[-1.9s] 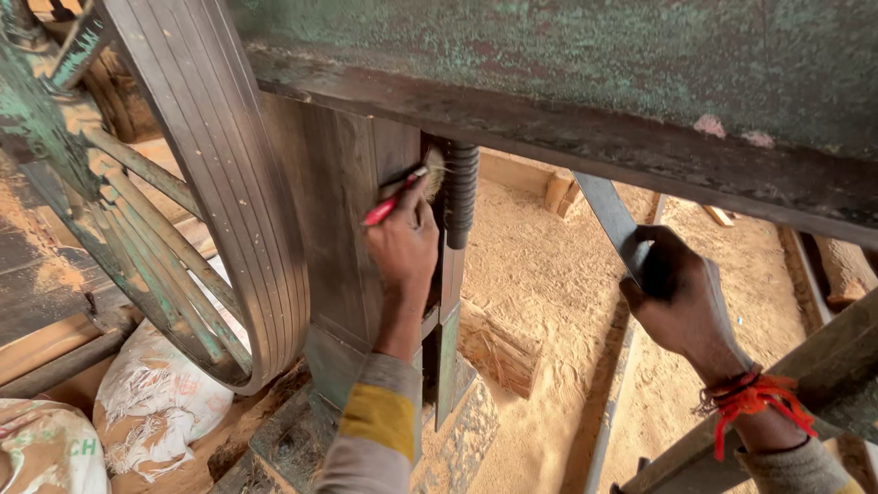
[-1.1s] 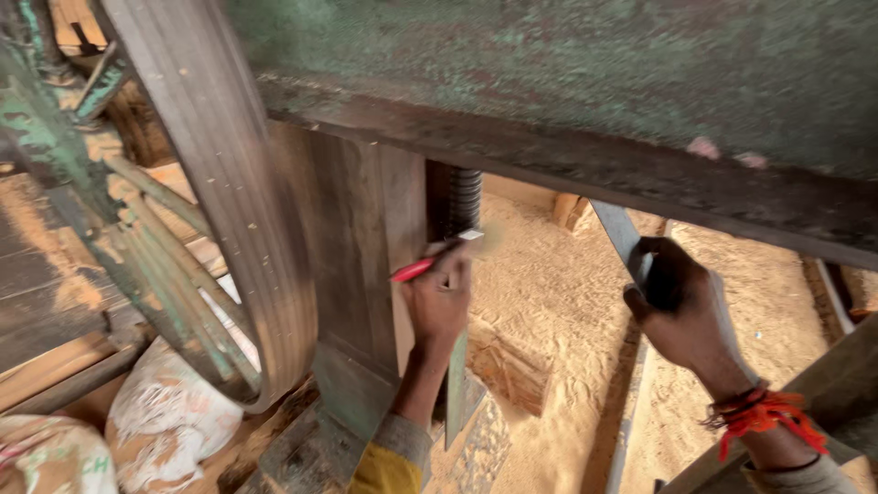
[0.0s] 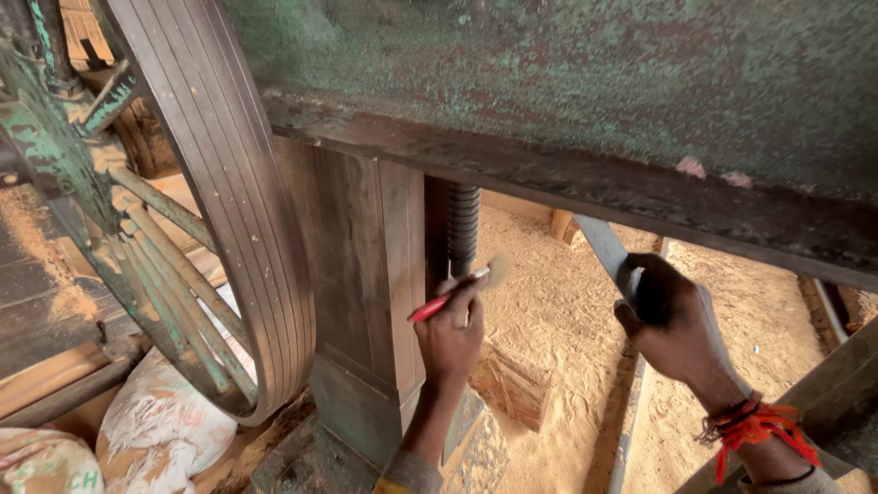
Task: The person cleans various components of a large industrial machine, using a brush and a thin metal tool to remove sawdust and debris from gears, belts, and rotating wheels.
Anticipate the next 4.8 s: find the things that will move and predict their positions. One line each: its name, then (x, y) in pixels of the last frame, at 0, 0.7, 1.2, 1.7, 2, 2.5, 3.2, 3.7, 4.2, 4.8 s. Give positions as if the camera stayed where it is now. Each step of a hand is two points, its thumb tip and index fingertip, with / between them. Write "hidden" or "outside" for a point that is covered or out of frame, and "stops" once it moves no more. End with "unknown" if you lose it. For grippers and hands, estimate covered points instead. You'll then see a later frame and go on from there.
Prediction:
red-handled paintbrush: (457, 290) (421, 269) (439, 277) (436, 245) (437, 241) (417, 232) (496, 351) (556, 298) hidden hidden
thin flat metal strip: (612, 258) (621, 261) (618, 261) (626, 262) (629, 261) (616, 265) (451, 351) (419, 233) stops
left hand: (466, 296)/(466, 279) (435, 279)/(432, 261) (451, 277)/(454, 270) (455, 259)/(465, 241) (456, 256)/(460, 237) (447, 238)/(452, 219) (462, 316)/(495, 323) (433, 242)/(424, 242) (436, 228)/(431, 216) (430, 224)/(422, 233)
right hand: (620, 303)/(625, 264) (622, 299)/(630, 260) (624, 301)/(626, 268) (626, 296)/(631, 267) (626, 296)/(632, 267) (612, 293)/(617, 267) (499, 358)/(502, 318) (549, 297)/(551, 285) (535, 213)/(530, 199) (529, 203)/(536, 185)

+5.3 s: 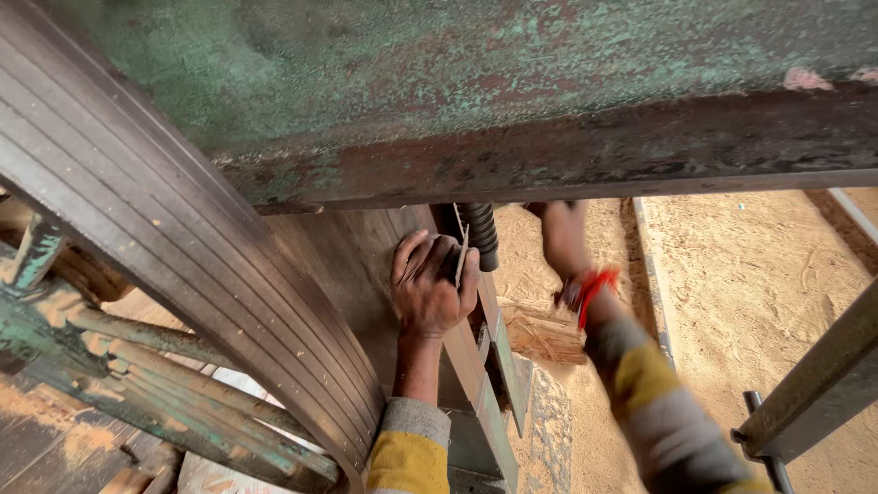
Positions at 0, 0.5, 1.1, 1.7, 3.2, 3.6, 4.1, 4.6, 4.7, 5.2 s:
red-handled paintbrush: (538, 206) (537, 209) (552, 249) (561, 277) (460, 345) (429, 372) (453, 288) (688, 375) (655, 423) (747, 412)
thin flat metal strip: (461, 257) (461, 255) (456, 260) (460, 258) (493, 400) (539, 337) (503, 428) (611, 480) (604, 469) (737, 136)
left hand: (472, 246)/(461, 260) (472, 244)/(462, 257) (475, 244)/(461, 250) (480, 242)/(467, 245) (474, 410)/(501, 399) (460, 419)/(458, 378) (443, 392)/(457, 369) (654, 477)/(643, 432) (643, 472)/(632, 430) outside/(688, 158)
right hand: (541, 201)/(545, 184) (532, 206)/(534, 200) (543, 241)/(541, 243) (561, 271)/(554, 273) outside/(507, 401) (550, 429)/(535, 351) (507, 460)/(501, 450) (657, 402)/(624, 389) (681, 391)/(642, 385) (772, 410)/(746, 390)

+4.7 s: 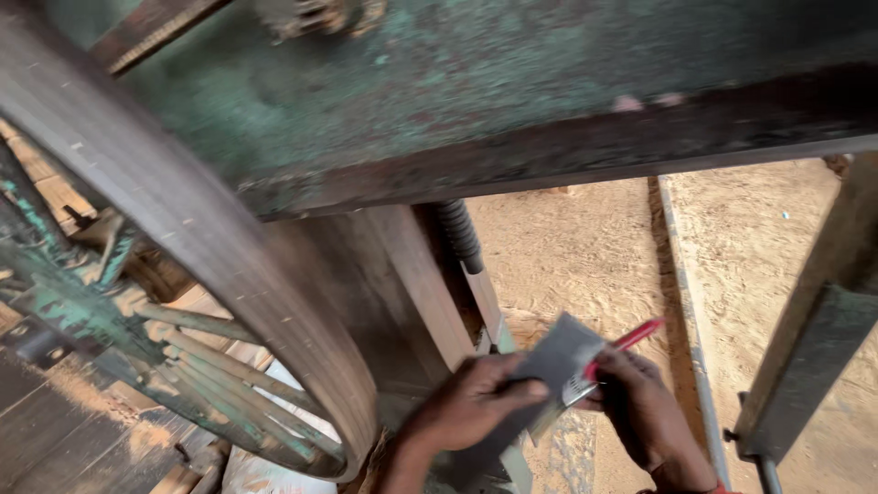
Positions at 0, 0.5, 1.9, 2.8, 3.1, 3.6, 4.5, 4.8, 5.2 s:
red-handled paintbrush: (590, 375) (651, 356) (633, 414) (595, 202) (592, 177) (588, 223) (678, 280) (656, 222) (647, 256)
thin flat metal strip: (528, 395) (483, 132) (450, 179) stops
left hand: (540, 383)/(549, 365) (502, 158)/(438, 142) (566, 444)/(604, 346) (642, 190)/(636, 174) (664, 152)/(658, 141) (640, 200)/(633, 197) (732, 279)/(724, 276) (715, 222)/(697, 204) (686, 246)/(685, 237)
right hand: (608, 345)/(583, 347) (666, 351)/(653, 339) (603, 431)/(608, 404) outside outside/(870, 5) outside outside/(869, 1) outside outside

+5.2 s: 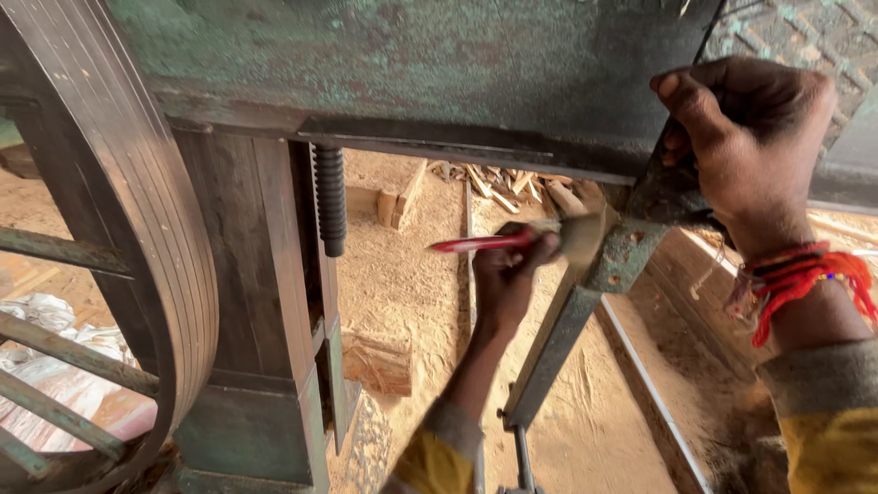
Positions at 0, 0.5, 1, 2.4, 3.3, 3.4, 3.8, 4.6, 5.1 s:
red-handled paintbrush: (521, 240) (529, 216) (525, 192) hidden (473, 354) (466, 362) (560, 465) outside outside
left hand: (548, 233)/(546, 230) (567, 220)/(564, 220) (545, 201)/(549, 198) (575, 159)/(578, 171) (471, 378)/(470, 376) (463, 381)/(465, 388) (528, 447)/(530, 479) (590, 275)/(541, 224) (601, 285)/(558, 232)
right hand: (667, 74)/(665, 91) (669, 70)/(666, 87) (667, 69)/(664, 84) (701, 67)/(694, 89) (681, 104)/(666, 100) (675, 206)/(670, 193) (583, 472)/(567, 441) outside outside

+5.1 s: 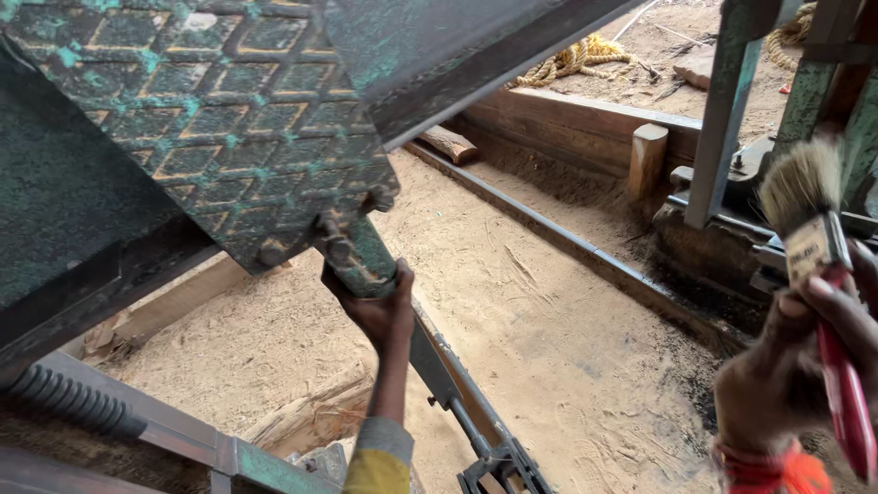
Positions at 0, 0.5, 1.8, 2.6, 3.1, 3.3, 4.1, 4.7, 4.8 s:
red-handled paintbrush: (826, 285) (745, 299) (409, 190) (400, 169) (392, 151) (363, 157) (440, 266) (371, 346) (341, 317)
left hand: (403, 265)/(333, 251) (404, 293)/(350, 282) (383, 287)/(379, 304) (367, 289)/(358, 299) (371, 296)/(363, 305) (377, 294)/(372, 305) (369, 316)/(378, 313) (175, 469)/(131, 453) (126, 441)/(55, 420)
right hand: (795, 296)/(812, 281) (718, 298)/(742, 290) (355, 123)/(347, 139) (380, 138)/(363, 148) (407, 149)/(387, 162) (400, 146)/(394, 152) (440, 258)/(425, 255) (368, 353)/(360, 346) (355, 324)/(348, 316)

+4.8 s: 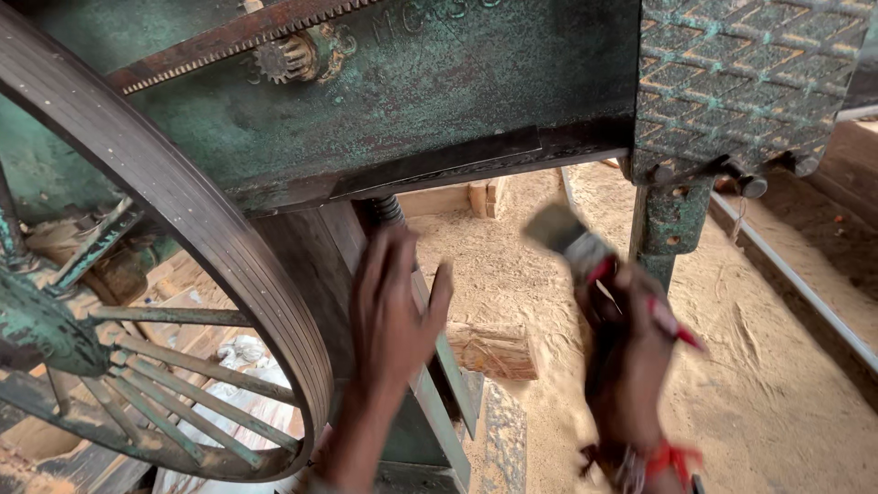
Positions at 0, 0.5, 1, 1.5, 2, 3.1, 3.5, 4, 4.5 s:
red-handled paintbrush: (606, 272) (572, 217) (553, 222) (537, 227) (484, 241) (384, 250) (396, 246) (414, 228) (528, 251)
left hand: (450, 270)/(428, 236) (494, 193)/(472, 131) (467, 170)/(479, 132) (403, 176)/(436, 149) (373, 183)/(388, 164) (334, 238)/(351, 188) (325, 244)/(347, 182) (335, 240)/(344, 192) (321, 251)/(325, 192)
right hand: (618, 283)/(609, 274) (574, 180)/(570, 165) (488, 236)/(483, 220) (550, 232)/(543, 235) (509, 254)/(482, 227) (389, 258)/(391, 253) (400, 259)/(400, 249) (416, 222)/(414, 215) (548, 264)/(535, 238)

